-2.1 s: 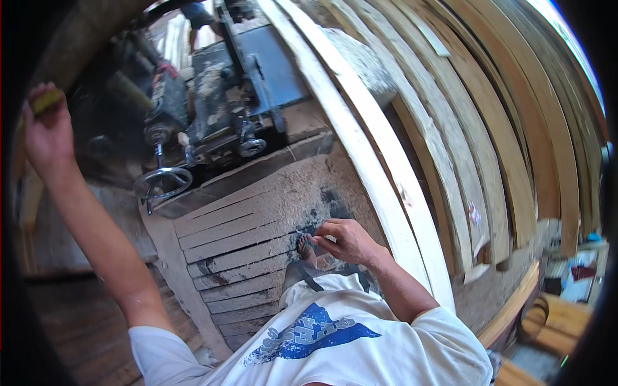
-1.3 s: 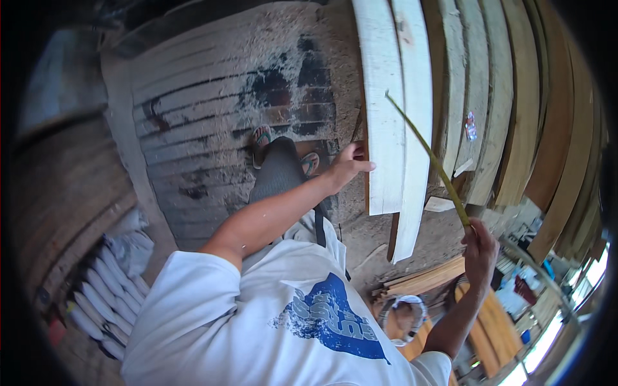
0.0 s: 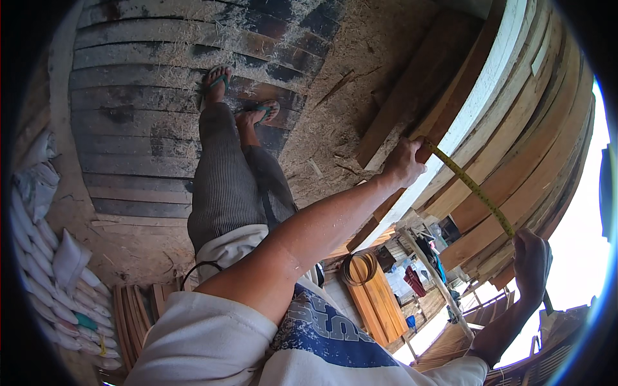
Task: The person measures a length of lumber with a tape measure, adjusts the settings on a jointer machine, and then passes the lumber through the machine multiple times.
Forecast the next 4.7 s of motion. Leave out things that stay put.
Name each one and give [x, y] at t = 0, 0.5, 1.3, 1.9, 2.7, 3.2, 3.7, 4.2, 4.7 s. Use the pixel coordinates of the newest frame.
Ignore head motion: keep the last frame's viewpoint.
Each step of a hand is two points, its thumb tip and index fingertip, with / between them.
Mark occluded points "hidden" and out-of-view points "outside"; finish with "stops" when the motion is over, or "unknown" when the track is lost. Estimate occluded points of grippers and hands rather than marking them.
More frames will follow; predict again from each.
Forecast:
yellow tape measure: [473, 187] [474, 188] [486, 169] [520, 117] hidden hidden hidden hidden hidden
long pale wooden plank: [462, 121] [466, 113] [474, 108] outside stops
left hand: [423, 167]/[419, 139] [423, 167]/[422, 143] [440, 152]/[438, 131] [439, 11]/outside unknown
right hand: [521, 240]/[519, 241] [519, 237]/[518, 237] [538, 218]/[537, 224] [543, 178]/[543, 177] unknown

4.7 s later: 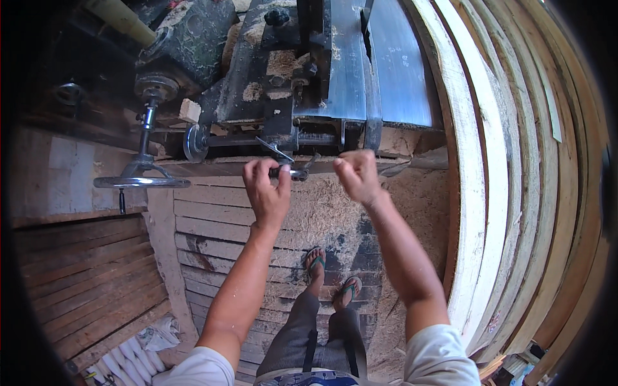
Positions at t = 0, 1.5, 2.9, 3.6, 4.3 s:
long pale wooden plank: [468, 164] [464, 240] outside outside outside
left hand: [286, 169]/[275, 166] outside/[411, 379] outside outside outside
right hand: [337, 160]/[346, 178] [429, 373]/[438, 363] outside outside outside

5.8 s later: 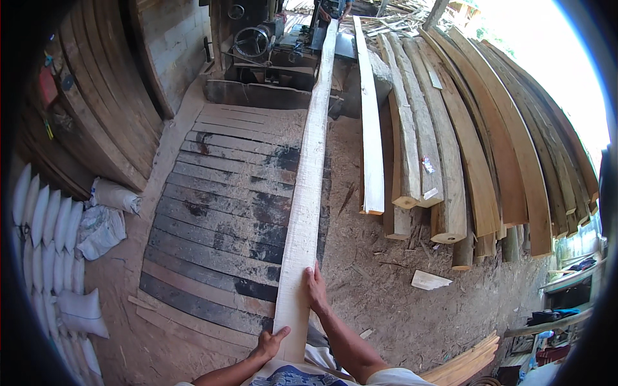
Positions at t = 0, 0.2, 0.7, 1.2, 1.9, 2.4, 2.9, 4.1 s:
long pale wooden plank: [311, 169] [319, 143] [320, 100] [327, 68] [330, 45] [331, 37] [331, 31] [333, 24]
left hand: [288, 330]/[285, 331] [292, 308]/[290, 315] [298, 257]/[295, 269] [307, 205]/[304, 216] [318, 139]/[316, 154] [322, 109]/[319, 121] [327, 81]/[325, 90] [275, 103]/[274, 108]
right hand: [308, 268]/[315, 259] [314, 247]/[318, 240] [318, 201]/[322, 197] [324, 159]/[327, 158] [331, 109]/[333, 111] [332, 88]/[334, 91] [334, 87]/[337, 86] [335, 60]/[340, 56]

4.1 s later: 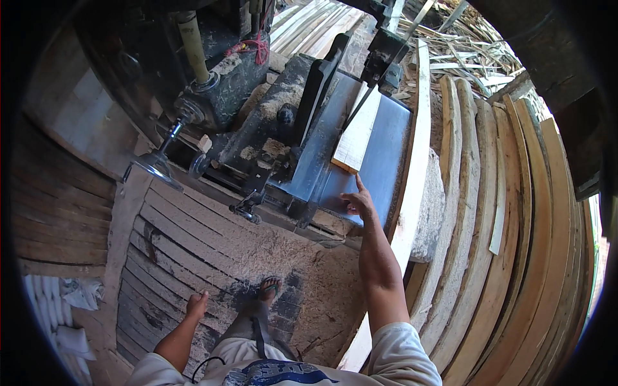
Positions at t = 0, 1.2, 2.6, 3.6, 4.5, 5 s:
long pale wooden plank: [361, 121] [369, 126] [325, 266] outside hidden hidden
left hand: [207, 292]/[204, 304] [213, 347]/[207, 350] outside outside unknown
right hand: [343, 195]/[359, 175] [297, 360]/[313, 347] [299, 340]/[322, 329] outside unknown

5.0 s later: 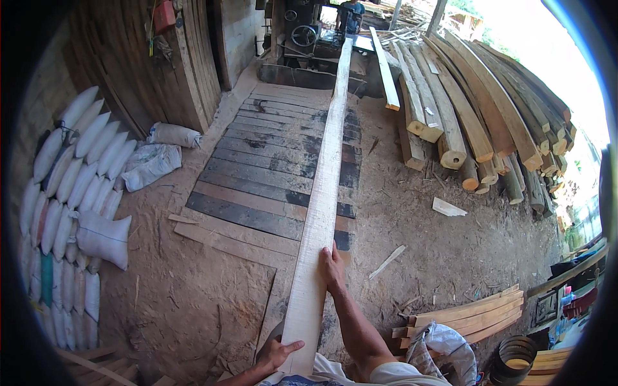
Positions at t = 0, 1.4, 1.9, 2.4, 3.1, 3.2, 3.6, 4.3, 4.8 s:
long pale wooden plank: [327, 179] [341, 73] [343, 55] [345, 42] [346, 39] [349, 39] [349, 29] hidden hidden
long pale wooden plank: [385, 69] [385, 69] [385, 69] [385, 69] [385, 69] [385, 69] [385, 69] [384, 74] [370, 70]
left hand: [303, 345]/[298, 341] [331, 151]/[328, 155] [336, 106]/[334, 111] [341, 75]/[339, 80] [341, 52]/[338, 56] [342, 58]/[340, 61] [352, 75]/[348, 79] [333, 86]/[328, 89] [361, 103]/[353, 111]
right hand: [325, 248]/[330, 239] [340, 112]/[344, 115] [343, 84]/[346, 87] [345, 78]/[347, 81] [349, 56]/[348, 58] [350, 54]/[349, 56] [347, 57]/[346, 60] [400, 120]/[395, 131] [366, 95]/[366, 107]

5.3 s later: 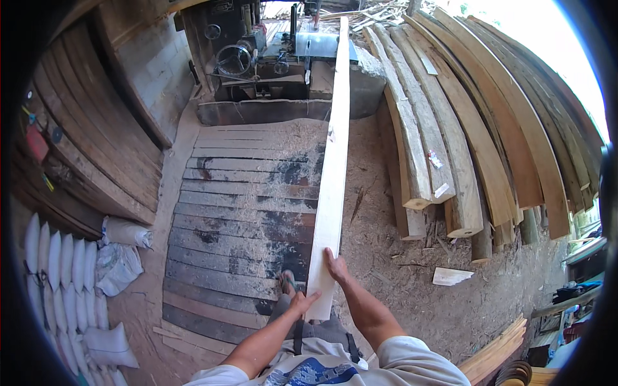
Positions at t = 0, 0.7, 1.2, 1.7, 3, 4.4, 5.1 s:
long pale wooden plank: [336, 159] [321, 287] [314, 378] outside [303, 329] [304, 216] [309, 141]
left hand: [320, 292]/[308, 296] outside outside outside outside [306, 377]/[300, 371] [309, 292]/[305, 291]
right hand: [327, 247]/[332, 261] [322, 372]/[321, 366] outside outside outside [310, 319]/[317, 308] [315, 225]/[320, 219]

